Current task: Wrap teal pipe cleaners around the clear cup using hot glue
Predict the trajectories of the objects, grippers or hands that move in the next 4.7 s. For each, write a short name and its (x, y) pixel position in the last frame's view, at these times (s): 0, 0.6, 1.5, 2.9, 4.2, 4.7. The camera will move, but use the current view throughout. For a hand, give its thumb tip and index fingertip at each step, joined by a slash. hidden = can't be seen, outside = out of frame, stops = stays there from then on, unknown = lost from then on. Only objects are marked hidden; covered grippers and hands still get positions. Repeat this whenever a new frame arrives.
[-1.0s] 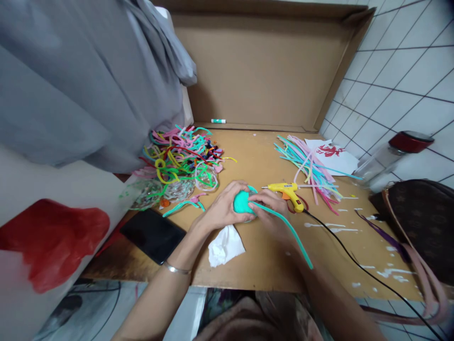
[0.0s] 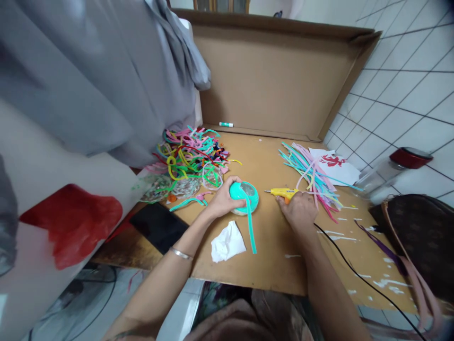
yellow hot glue gun: (287, 194) (294, 181) (289, 201) (289, 201) (292, 184) (281, 186)
left hand: (249, 204)/(241, 185) (250, 203)/(241, 186) (253, 214)/(252, 192) (256, 217)/(255, 196) (251, 208)/(244, 188) (251, 214)/(248, 193)
right hand: (280, 197)/(296, 197) (292, 189)/(301, 184) (256, 204)/(254, 196) (254, 196)/(250, 196) (289, 191)/(297, 187) (281, 192)/(289, 187)

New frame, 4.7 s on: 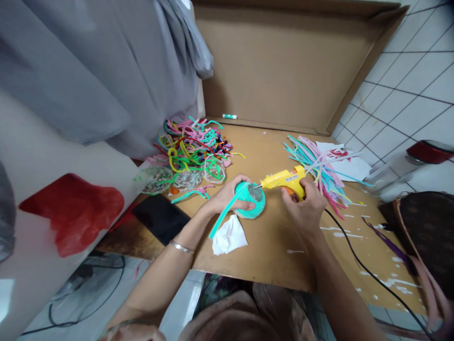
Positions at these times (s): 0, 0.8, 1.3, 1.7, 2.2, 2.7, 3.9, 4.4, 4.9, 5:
yellow hot glue gun: (286, 180) (283, 181) (283, 181) (283, 180) (284, 181) (284, 181) (284, 180) (290, 185) (293, 191) (293, 191)
right hand: (285, 187)/(294, 182) (284, 188)/(292, 183) (282, 189)/(291, 184) (283, 189)/(290, 185) (283, 189)/(291, 185) (284, 189)/(292, 186) (283, 189)/(292, 185) (290, 189)/(298, 190) (284, 186)/(282, 189) (281, 188)/(275, 189)

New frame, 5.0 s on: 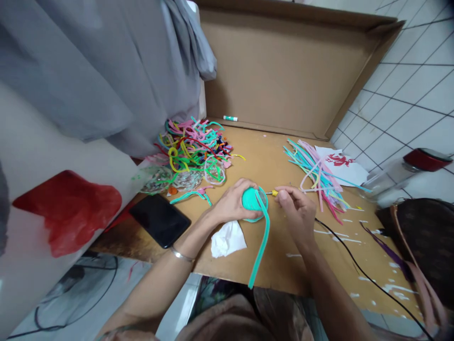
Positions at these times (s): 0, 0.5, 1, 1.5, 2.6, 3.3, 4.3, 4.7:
left hand: (260, 215)/(258, 191) (259, 213)/(257, 190) (257, 214)/(256, 189) (258, 214)/(256, 189) (258, 214)/(256, 189) (252, 189)/(255, 190) (251, 194)/(255, 189) (252, 194)/(255, 187)
right hand: (282, 191)/(276, 192) (267, 204)/(261, 200) (268, 203)/(256, 198) (269, 206)/(254, 199) (266, 206)/(253, 202) stops

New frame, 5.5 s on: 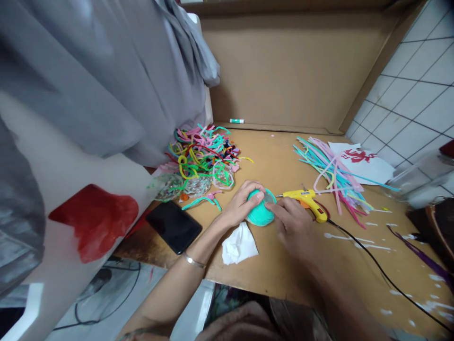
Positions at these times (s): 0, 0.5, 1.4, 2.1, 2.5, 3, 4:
left hand: (261, 194)/(266, 194) (258, 205)/(266, 195) (260, 205)/(265, 195) (260, 204)/(266, 193) (265, 202)/(265, 191) (270, 214)/(265, 193) (268, 219)/(266, 197)

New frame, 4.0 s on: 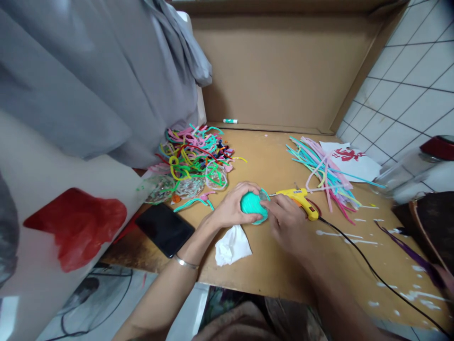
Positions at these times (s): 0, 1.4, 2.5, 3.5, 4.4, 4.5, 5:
yellow hot glue gun: (299, 198) (299, 198) (299, 198) (299, 198) (299, 198) (299, 198) (291, 194)
left hand: (262, 218)/(259, 197) (261, 223)/(254, 191) (258, 223)/(260, 197) (259, 225)/(261, 197) (258, 223)/(258, 197) (258, 222)/(257, 195) (255, 214)/(253, 189)
right hand: (270, 208)/(259, 208) (266, 208)/(263, 197) (259, 204)/(262, 202) (261, 199)/(256, 200) (263, 195)/(259, 202) (263, 194)/(258, 199) (287, 199)/(304, 199)

